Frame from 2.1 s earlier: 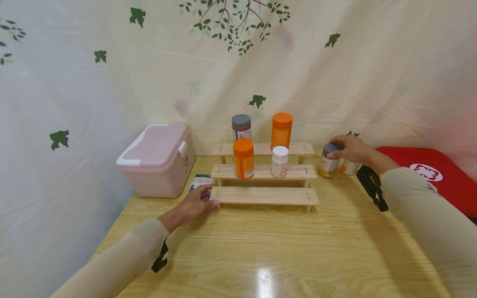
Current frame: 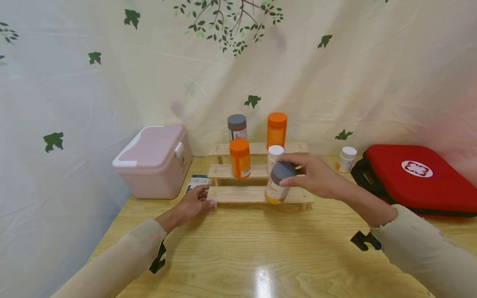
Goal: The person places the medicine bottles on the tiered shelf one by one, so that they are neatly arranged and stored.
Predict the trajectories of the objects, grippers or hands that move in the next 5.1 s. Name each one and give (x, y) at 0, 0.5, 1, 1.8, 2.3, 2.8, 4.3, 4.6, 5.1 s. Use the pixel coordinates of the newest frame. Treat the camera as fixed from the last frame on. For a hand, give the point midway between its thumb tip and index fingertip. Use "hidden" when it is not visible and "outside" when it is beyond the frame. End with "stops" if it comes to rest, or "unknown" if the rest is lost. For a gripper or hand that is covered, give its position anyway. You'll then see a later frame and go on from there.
gray-capped medicine bottle with white and yellow label: (279, 183) (250, 182) (241, 183) stops
right hand: (279, 172) (246, 174) (237, 174) (238, 168) (287, 147) (344, 143) (345, 148) (344, 151) (345, 154)

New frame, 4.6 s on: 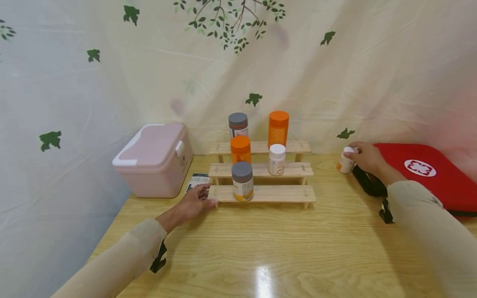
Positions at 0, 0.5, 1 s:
small white medicine bottle with orange label patch: (347, 160) (346, 163) (324, 173)
right hand: (346, 150) (348, 154) (324, 167)

